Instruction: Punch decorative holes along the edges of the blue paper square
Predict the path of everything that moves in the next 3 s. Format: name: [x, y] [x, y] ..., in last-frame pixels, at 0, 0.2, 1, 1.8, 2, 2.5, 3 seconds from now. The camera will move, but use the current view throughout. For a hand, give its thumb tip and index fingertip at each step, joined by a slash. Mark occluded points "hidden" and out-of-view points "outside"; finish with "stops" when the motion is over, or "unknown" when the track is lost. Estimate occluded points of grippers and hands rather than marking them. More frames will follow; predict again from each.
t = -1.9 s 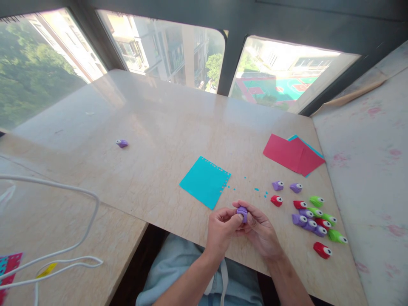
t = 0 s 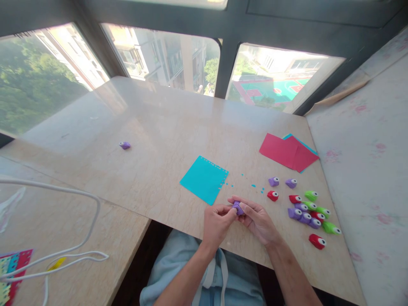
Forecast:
right hand: [241, 203]/[233, 198] [243, 204]/[235, 197] [238, 208]/[234, 198] [237, 211]/[233, 197] [238, 216]/[237, 199] [258, 233]/[248, 227] [259, 232]/[255, 222]

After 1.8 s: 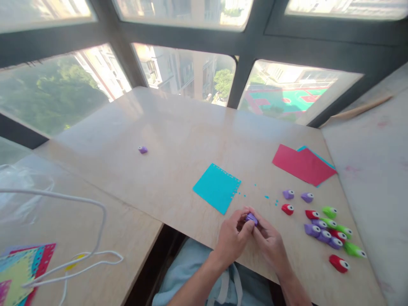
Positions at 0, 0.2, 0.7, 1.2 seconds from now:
right hand: [251, 222]/[246, 208] [252, 227]/[250, 209] [273, 248]/[262, 241] [275, 247]/[269, 236]

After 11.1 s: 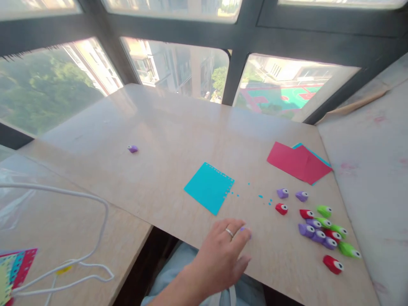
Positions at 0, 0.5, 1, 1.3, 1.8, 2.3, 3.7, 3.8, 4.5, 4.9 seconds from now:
purple craft punch: [242, 229] [249, 230] [265, 259] [269, 270] [265, 270] [260, 272] [260, 279] [260, 280] [257, 287] [259, 291]
small white metal-tipped tool: hidden hidden hidden [275, 278] [271, 281] [268, 285] [264, 286] [265, 286] [265, 297] [265, 301]
left hand: [248, 259]/[253, 235] [254, 233]/[254, 228] [266, 254]/[270, 256] [270, 263]/[273, 266] [271, 269]/[268, 270] [268, 273]/[263, 270] [263, 275]/[262, 274] [264, 276]/[263, 274] [266, 291]/[261, 283] [268, 298]/[263, 287]

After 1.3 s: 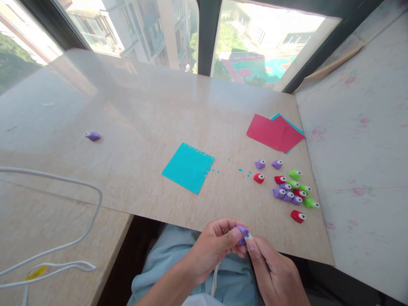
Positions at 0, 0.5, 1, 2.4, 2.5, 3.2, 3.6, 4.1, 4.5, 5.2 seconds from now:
purple craft punch: [242, 235] [239, 235] [236, 237] [236, 243] [236, 243] [234, 249] [235, 251] [233, 252] [233, 253] [229, 250]
small white metal-tipped tool: [249, 239] [245, 242] [243, 245] [240, 247] [240, 246] [240, 255] [241, 257] [239, 258] [239, 261] [235, 259]
left hand: [243, 229]/[247, 230] [244, 234]/[244, 233] [241, 238]/[239, 234] [238, 239]/[239, 237] [239, 240]/[239, 237] [240, 251]/[238, 244] [241, 257]/[239, 247] [239, 255]/[238, 247] stops
right hand: [250, 246]/[244, 257] [248, 250]/[242, 260] [249, 255]/[237, 244] [240, 249]/[241, 264] [240, 249]/[242, 264] [244, 255]/[241, 274] [245, 259]/[238, 270] [240, 260]/[239, 262] [239, 258]/[235, 251] [235, 257]/[228, 253]

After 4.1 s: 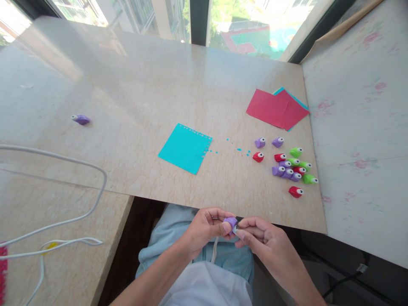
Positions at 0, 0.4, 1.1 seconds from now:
right hand: [237, 231]/[236, 233] [236, 229]/[233, 224] [232, 228]/[226, 226]

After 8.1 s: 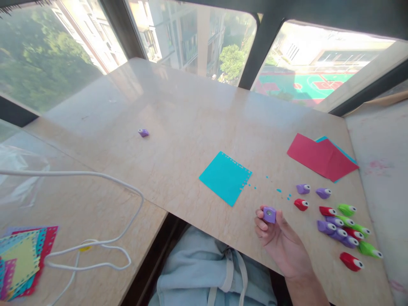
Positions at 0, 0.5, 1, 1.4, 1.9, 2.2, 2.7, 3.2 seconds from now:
purple craft punch: [270, 215] [269, 214] [265, 217] [256, 234] [255, 236] [255, 235] [252, 237] [258, 232]
white charging cable: hidden hidden [134, 238] [132, 233] [129, 229] stops
right hand: [278, 211]/[264, 207] [278, 211]/[263, 208] [275, 217]/[261, 209] [264, 240]/[251, 224] [264, 241]/[251, 226] [263, 241]/[250, 225] [256, 245]/[247, 227] [267, 236]/[253, 222]

